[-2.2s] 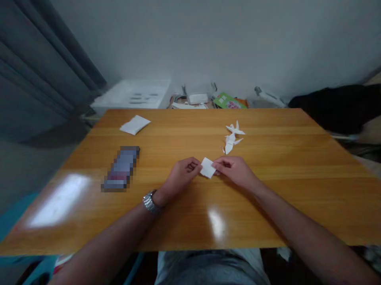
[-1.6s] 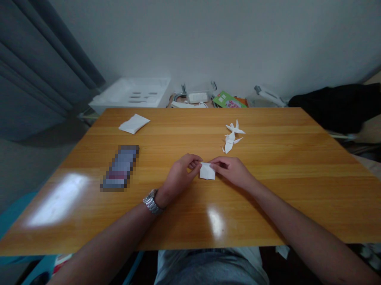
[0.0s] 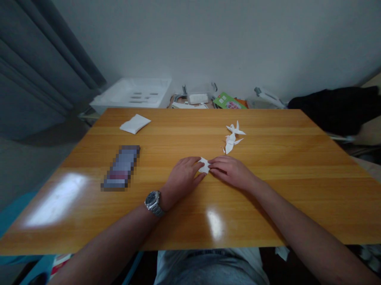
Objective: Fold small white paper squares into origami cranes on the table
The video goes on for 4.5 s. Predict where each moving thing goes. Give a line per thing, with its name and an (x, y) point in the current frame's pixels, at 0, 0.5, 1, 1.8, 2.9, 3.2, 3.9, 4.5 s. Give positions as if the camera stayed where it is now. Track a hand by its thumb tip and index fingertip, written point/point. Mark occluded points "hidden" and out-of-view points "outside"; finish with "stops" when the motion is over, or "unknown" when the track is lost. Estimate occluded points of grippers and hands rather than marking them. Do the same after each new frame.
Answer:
left hand: (205, 174)/(205, 165) (202, 171)/(204, 167) (201, 171)/(205, 167) (203, 169)/(204, 167) (205, 170)/(204, 169) (207, 179)/(209, 172) (207, 180)/(211, 173) (207, 181)/(212, 175)
right hand: (212, 171)/(207, 171) (212, 171)/(206, 171) (212, 171)/(205, 169) (211, 170)/(205, 167) (210, 166)/(208, 167) (213, 164)/(212, 166) stops

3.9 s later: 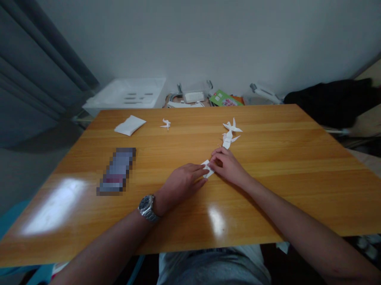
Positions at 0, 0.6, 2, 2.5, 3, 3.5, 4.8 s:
left hand: (205, 180)/(209, 172) (205, 181)/(210, 175) (206, 186)/(210, 175) (205, 191)/(210, 181) (206, 192)/(211, 177) (205, 193)/(211, 180) (212, 190)/(216, 173)
right hand: (210, 163)/(211, 164) (210, 164)/(211, 165) (210, 162)/(212, 164) (210, 163)/(212, 165) (209, 166)/(212, 164) (212, 160)/(213, 159) (212, 156)/(212, 157)

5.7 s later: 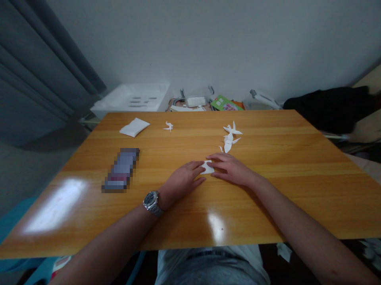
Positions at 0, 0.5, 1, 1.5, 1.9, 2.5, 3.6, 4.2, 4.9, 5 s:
left hand: (205, 179)/(206, 170) (206, 176)/(206, 170) (203, 170)/(204, 170) (207, 175)/(208, 173) (206, 182)/(211, 173) (205, 176)/(206, 171) (209, 183)/(211, 173) stops
right hand: (213, 175)/(206, 168) (210, 170)/(207, 170) (211, 168)/(208, 168) (213, 163)/(213, 166) (213, 165)/(210, 161) (213, 171)/(208, 169) (214, 163)/(214, 166) (217, 168)/(214, 169) stops

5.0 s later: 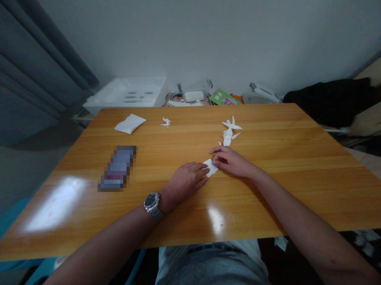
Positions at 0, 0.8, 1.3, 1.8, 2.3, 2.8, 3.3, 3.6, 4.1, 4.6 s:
left hand: (207, 178)/(210, 171) (208, 178)/(210, 172) (208, 179)/(210, 170) (209, 181)/(213, 173) (209, 182)/(214, 174) (209, 183)/(212, 175) (209, 187)/(212, 175) (208, 184)/(211, 174) stops
right hand: (214, 162)/(215, 166) (217, 167)/(216, 169) (213, 162)/(213, 164) (212, 163)/(212, 164) (212, 162)/(214, 165) (212, 162)/(214, 164) (211, 159)/(211, 160) (211, 159)/(211, 160) (210, 165)/(213, 161) (213, 157)/(213, 157)

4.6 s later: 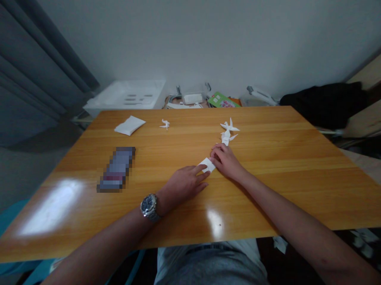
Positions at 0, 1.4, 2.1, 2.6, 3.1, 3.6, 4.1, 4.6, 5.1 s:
left hand: (206, 185)/(209, 175) (201, 172)/(203, 168) (198, 164)/(199, 164) (202, 175)/(206, 168) (201, 174)/(205, 165) (202, 176)/(207, 168) (198, 172)/(203, 167) (200, 168)/(201, 169) (201, 166)/(200, 167)
right hand: (211, 158)/(212, 159) (207, 169)/(203, 168) (207, 163)/(206, 164) (210, 160)/(207, 160) (210, 165)/(205, 162) (209, 165)/(205, 162) (207, 167)/(206, 165) (205, 172)/(201, 169) (206, 170)/(202, 169)

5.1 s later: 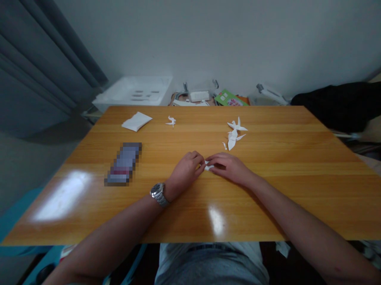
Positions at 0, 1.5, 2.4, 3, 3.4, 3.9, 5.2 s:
small white folded paper square: (208, 166) (205, 159) (205, 159) (205, 162) stops
left hand: (206, 165)/(205, 165) (205, 174)/(208, 164) (204, 178)/(207, 166) (204, 170)/(205, 167) (202, 165)/(205, 161) (205, 171)/(210, 163) (205, 164)/(203, 164)
right hand: (211, 169)/(207, 167) (215, 167)/(208, 162) (217, 165)/(210, 162) (213, 168)/(210, 167) (212, 164)/(210, 165) (215, 161)/(215, 162) (211, 165)/(208, 167)

